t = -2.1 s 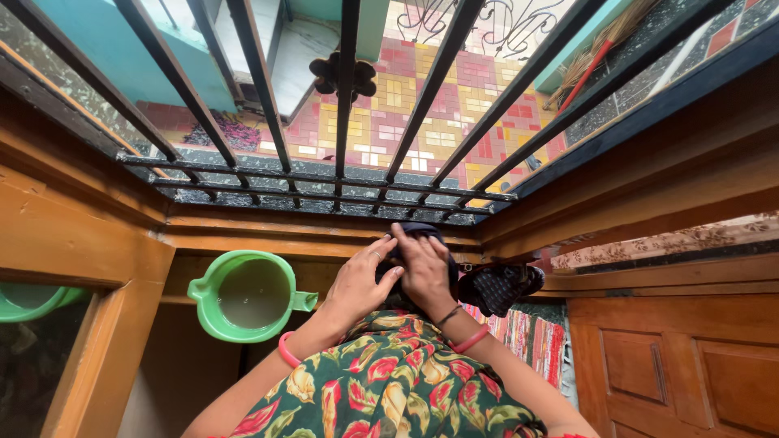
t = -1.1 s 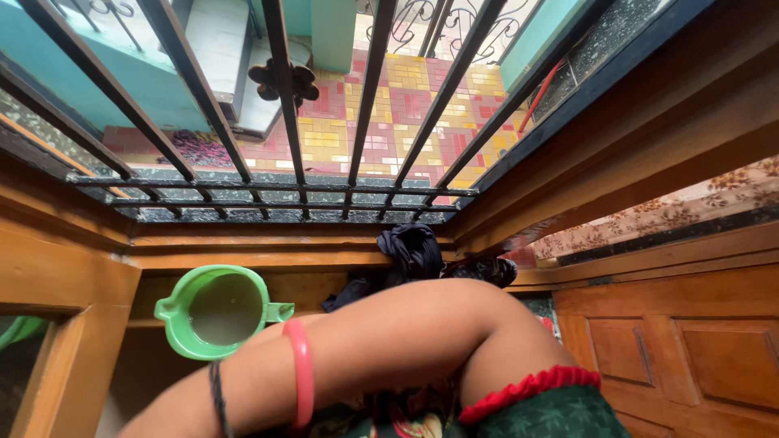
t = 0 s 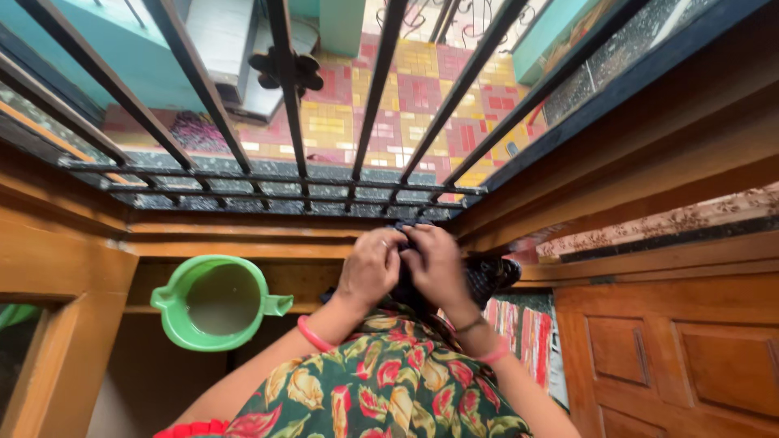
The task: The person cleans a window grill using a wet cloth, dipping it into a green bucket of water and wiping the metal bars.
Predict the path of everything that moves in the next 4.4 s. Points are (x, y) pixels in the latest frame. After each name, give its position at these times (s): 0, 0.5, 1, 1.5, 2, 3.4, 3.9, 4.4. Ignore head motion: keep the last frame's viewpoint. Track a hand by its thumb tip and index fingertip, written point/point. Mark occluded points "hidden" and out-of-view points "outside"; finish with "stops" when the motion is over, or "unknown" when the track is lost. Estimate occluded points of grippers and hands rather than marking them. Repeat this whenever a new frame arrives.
dark navy cloth: (408, 265) (419, 256) (434, 246) (441, 243) (430, 244) (404, 258) (415, 249) (432, 246)
left hand: (396, 256)/(404, 246) (413, 260)/(415, 243) (421, 249)/(425, 233) (426, 258)/(439, 234) (415, 254)/(425, 236) (398, 240)/(399, 215) (397, 249)/(406, 234) (398, 253)/(407, 235)
right hand: (405, 250)/(407, 226) (424, 261)/(428, 246) (430, 249)/(436, 229) (436, 251)/(451, 228) (427, 251)/(435, 229) (397, 232)/(401, 211) (408, 251)/(409, 227) (427, 259)/(430, 223)

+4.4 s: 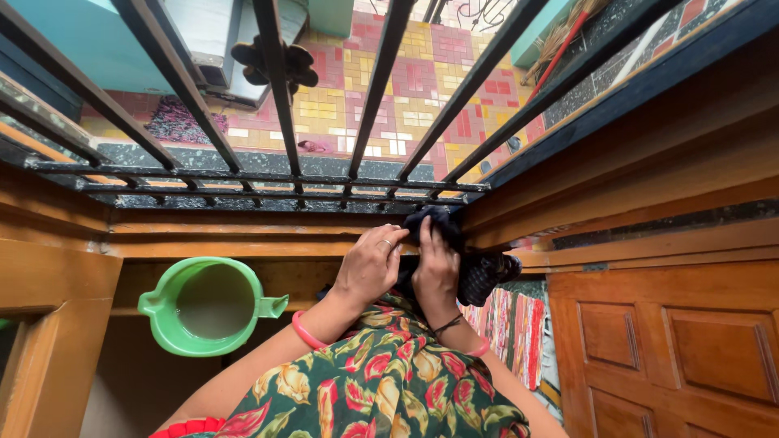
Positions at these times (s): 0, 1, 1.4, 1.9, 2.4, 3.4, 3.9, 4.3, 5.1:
dark navy cloth: (430, 241) (429, 249) (403, 252) (400, 251) (398, 260) (420, 270) (427, 267) (435, 265) (426, 280)
left hand: (396, 250)/(405, 232) (406, 261)/(414, 238) (383, 252)/(386, 229) (380, 262)/(382, 235) (380, 265)/(385, 240) (404, 274)/(413, 254) (412, 271)/(421, 250) (409, 270)/(418, 250) (410, 280)/(414, 255)
right hand: (425, 254)/(428, 218) (424, 247)/(439, 229) (411, 235)/(411, 220) (411, 237)/(408, 219) (406, 269)/(392, 245) (432, 275)/(428, 255) (436, 275)/(435, 255) (446, 268)/(441, 246) (446, 272)/(441, 250)

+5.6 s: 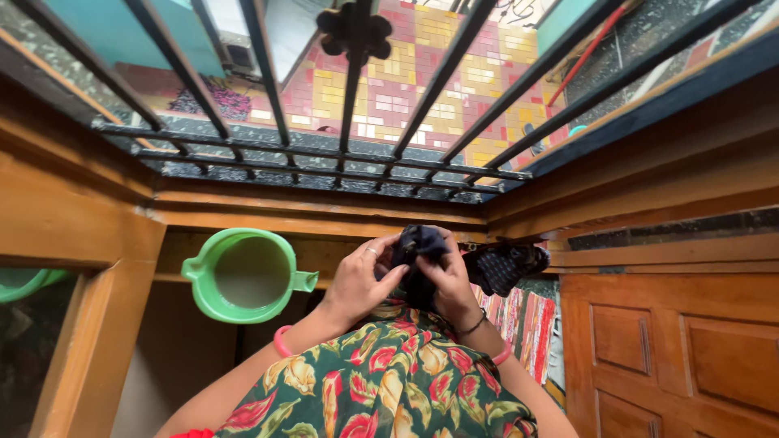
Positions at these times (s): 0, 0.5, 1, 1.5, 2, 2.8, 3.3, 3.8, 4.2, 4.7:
green plastic mug: (246, 275) (245, 277) (297, 288) (337, 288) (350, 287) (336, 283) (331, 282) (339, 281) stops
dark navy cloth: (419, 255) (394, 259) (363, 278) (399, 290) (411, 298) (399, 290) (397, 288) (396, 291) (397, 294) (429, 282)
left hand: (402, 268)/(395, 235) (221, 307)/(180, 299) (256, 303)/(250, 271) (297, 295)/(299, 258) (312, 291)/(316, 255) (310, 282)/(296, 252) (299, 274)/(294, 251) (300, 272)/(295, 254) (301, 272)/(296, 254) (296, 275)/(301, 254)
right hand: (423, 258)/(423, 232) (420, 250)/(405, 225) (284, 298)/(270, 288) (326, 308)/(316, 295) (341, 302)/(331, 288) (318, 288)/(315, 266) (318, 283)/(312, 269) (305, 272)/(322, 278) (304, 273)/(320, 281) (459, 278)/(474, 255)

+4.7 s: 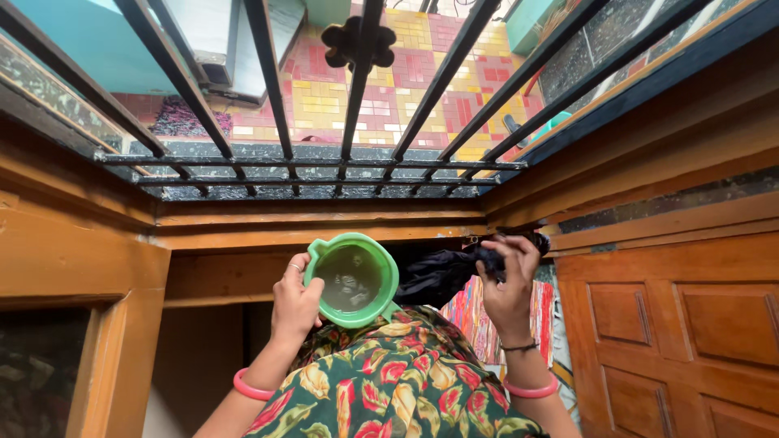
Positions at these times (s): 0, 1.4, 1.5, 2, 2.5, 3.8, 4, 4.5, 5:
green plastic mug: (352, 280) (347, 279) (347, 280) (337, 282) (336, 284) (338, 284) (340, 282) (325, 286) (323, 287)
dark navy cloth: (444, 271) (422, 257) (417, 253) (420, 262) (403, 262) (435, 269) (421, 270) (418, 268) (388, 265)
left hand: (316, 278)/(316, 257) (317, 275)/(320, 252) (315, 276)/(318, 252) (304, 278)/(308, 252) (301, 280)/(302, 256) (303, 279)/(305, 253) (305, 279)/(307, 252) (289, 289)/(290, 256) (286, 293)/(286, 260)
right hand: (472, 265)/(485, 241) (381, 251)/(381, 229) (378, 254)/(374, 229) (422, 253)/(429, 227) (414, 251)/(398, 230) (461, 238)/(472, 229) (445, 253)/(448, 234) (444, 247)/(443, 227) (401, 249)/(388, 232)

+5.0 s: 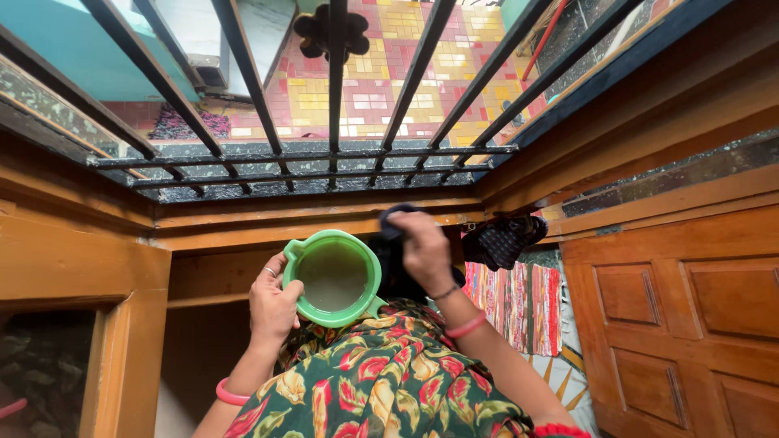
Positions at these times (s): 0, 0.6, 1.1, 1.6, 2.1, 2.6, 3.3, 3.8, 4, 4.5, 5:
green plastic mug: (333, 277) (324, 280) (307, 285) (307, 285) (292, 288) (267, 306) (285, 297) (307, 286) (320, 282) stops
dark navy cloth: (397, 253) (405, 246) (420, 257) (402, 250) (386, 256) (286, 232) (386, 256) (420, 266) (416, 269) (419, 267) (420, 259)
left hand: (297, 285)/(295, 253) (288, 289)/(286, 256) (271, 294)/(267, 258) (269, 299)/(266, 261) (255, 300)/(250, 261) (230, 322)/(222, 283) (246, 311)/(240, 270) (271, 298)/(267, 259) (283, 290)/(282, 254) (291, 283)/(289, 247) (286, 287)/(282, 254)
right hand: (409, 236)/(395, 220) (404, 216)/(394, 191) (450, 227)/(447, 211) (357, 238)/(344, 222) (403, 227)/(395, 215) (269, 247)/(243, 231) (412, 237)/(400, 215) (456, 242)/(453, 215) (452, 252)/(444, 234) (454, 242)/(442, 227) (453, 206)/(451, 194)

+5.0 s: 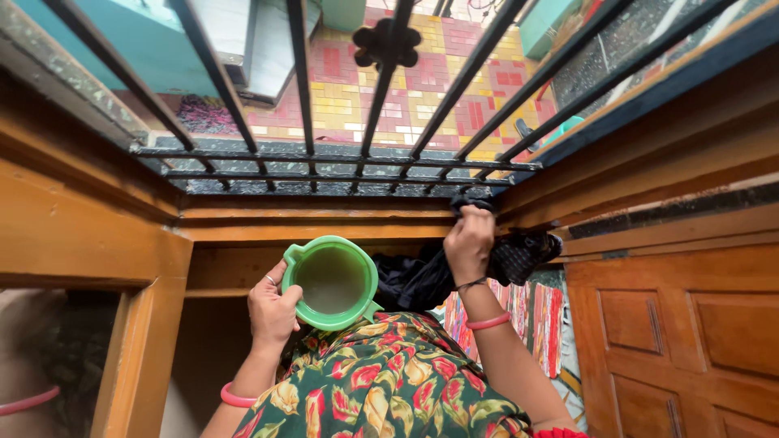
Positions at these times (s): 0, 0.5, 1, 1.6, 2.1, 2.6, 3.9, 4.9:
green plastic mug: (331, 282) (302, 291) (310, 285) (331, 282) (329, 281) (311, 288) (265, 301) (336, 273)
dark navy cloth: (427, 270) (387, 243) (428, 268) (433, 269) (402, 263) (377, 254) (364, 265) (402, 261)
left hand: (295, 288)/(293, 255) (266, 302)/(261, 264) (274, 296)/(269, 258) (296, 287)/(296, 252) (294, 287)/(293, 255) (275, 300)/(272, 263) (228, 317)/(222, 278) (304, 278)/(303, 243)
right hand: (463, 220)/(462, 209) (346, 230)/(330, 208) (478, 224)/(474, 202) (472, 221)/(474, 203) (418, 229)/(410, 205) (365, 223)/(360, 197) (396, 213)/(395, 194) (328, 274)/(321, 270)

